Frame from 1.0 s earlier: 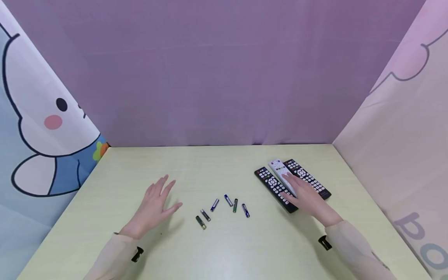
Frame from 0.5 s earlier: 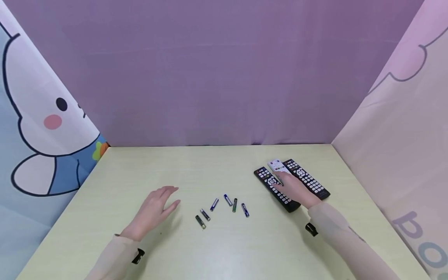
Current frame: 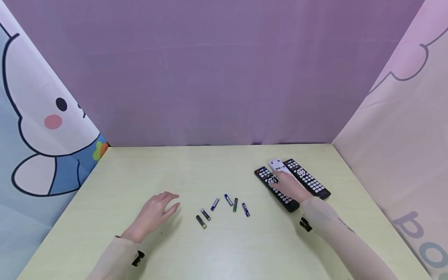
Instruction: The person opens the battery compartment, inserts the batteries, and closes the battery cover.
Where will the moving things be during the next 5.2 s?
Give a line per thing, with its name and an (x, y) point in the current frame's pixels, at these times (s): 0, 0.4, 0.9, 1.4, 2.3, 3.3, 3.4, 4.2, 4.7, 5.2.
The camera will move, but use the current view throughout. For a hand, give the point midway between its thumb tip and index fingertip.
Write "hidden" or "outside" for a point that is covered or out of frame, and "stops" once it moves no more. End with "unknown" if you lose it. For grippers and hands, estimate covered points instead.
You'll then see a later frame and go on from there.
black remote control: (276, 189) (276, 189) (275, 191) (275, 185) (269, 181) (255, 188) (255, 188) (256, 193) (256, 196) (254, 199)
black battery cover: hidden hidden hidden hidden hidden (243, 202) (243, 202) (244, 208) (245, 212) (242, 214)
left hand: (177, 201) (177, 203) (178, 206) (181, 206) (199, 202) (239, 208) (240, 208) (246, 211) (249, 211) (248, 216)
right hand: (270, 178) (270, 178) (270, 189) (270, 176) (271, 172) (260, 183) (260, 184) (262, 180) (259, 181) (256, 185)

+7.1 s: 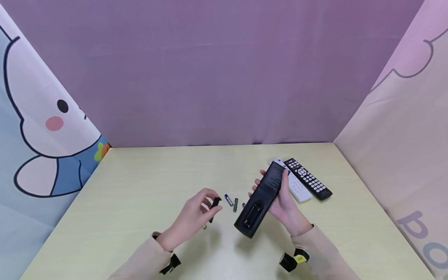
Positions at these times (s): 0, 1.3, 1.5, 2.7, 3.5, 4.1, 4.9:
black battery cover: (215, 207) (176, 204) (176, 205) (170, 210) stops
green and gold battery: (204, 227) (204, 227) (204, 227) (204, 227) (199, 224) (201, 224) (208, 214)
left hand: (218, 203) (178, 204) (178, 205) (199, 218) (200, 226) (204, 224) (213, 218)

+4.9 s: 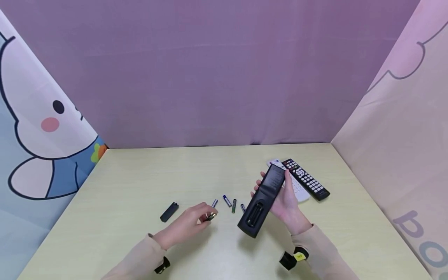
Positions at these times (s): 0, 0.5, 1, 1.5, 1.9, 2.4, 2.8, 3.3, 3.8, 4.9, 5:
green and gold battery: (210, 217) (224, 208) (236, 205) (245, 208) (248, 211) (247, 211) (246, 216) (247, 217) (246, 218) (249, 214) (249, 214)
left hand: (212, 219) (226, 210) (238, 206) (246, 209) (248, 212) (248, 211) (252, 216) (251, 220) (251, 219) (246, 211) (246, 211)

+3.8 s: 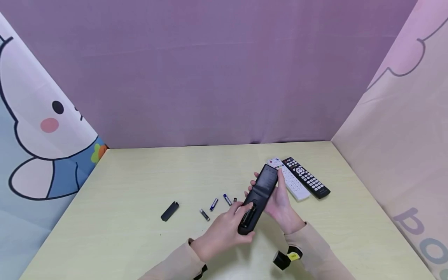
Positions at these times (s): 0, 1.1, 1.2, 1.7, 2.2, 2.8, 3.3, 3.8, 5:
green and gold battery: (247, 217) (249, 213) (250, 213) (252, 215) (255, 213) stops
black and silver battery: (204, 215) (204, 215) (204, 215) hidden hidden (205, 216) (204, 216) (204, 217) (221, 213)
left hand: (252, 218) (247, 210) (247, 210) (233, 212) (212, 211) (205, 216) (201, 218) (202, 219) (220, 217)
right hand: (266, 170) (267, 170) (267, 170) (272, 170) stops

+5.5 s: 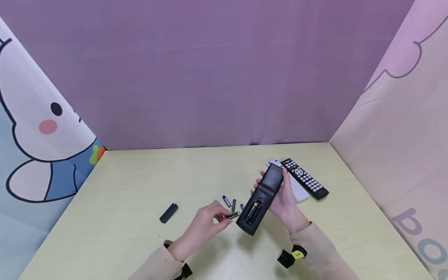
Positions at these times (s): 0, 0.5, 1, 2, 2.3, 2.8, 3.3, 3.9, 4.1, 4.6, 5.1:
black and silver battery: (232, 215) (242, 214) (246, 216) (250, 214) (253, 216) (252, 217) (249, 217) (251, 217) (251, 217) (255, 219) (259, 219)
left hand: (231, 220) (240, 219) (245, 219) (252, 218) (251, 219) (249, 220) (246, 219) (248, 223) (247, 224) (228, 223) (194, 214)

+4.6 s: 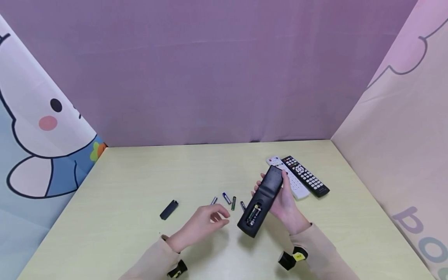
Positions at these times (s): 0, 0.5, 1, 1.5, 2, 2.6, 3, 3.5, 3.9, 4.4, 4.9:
black battery cover: (169, 209) (169, 209) (169, 209) (170, 207) (171, 207) (172, 207) (176, 204) (188, 203) (199, 200) (217, 202) (234, 204)
left hand: (228, 221) (194, 211) (178, 206) (171, 207) (171, 208) (172, 207) (177, 204) (190, 199) (200, 196) (219, 197) (235, 201)

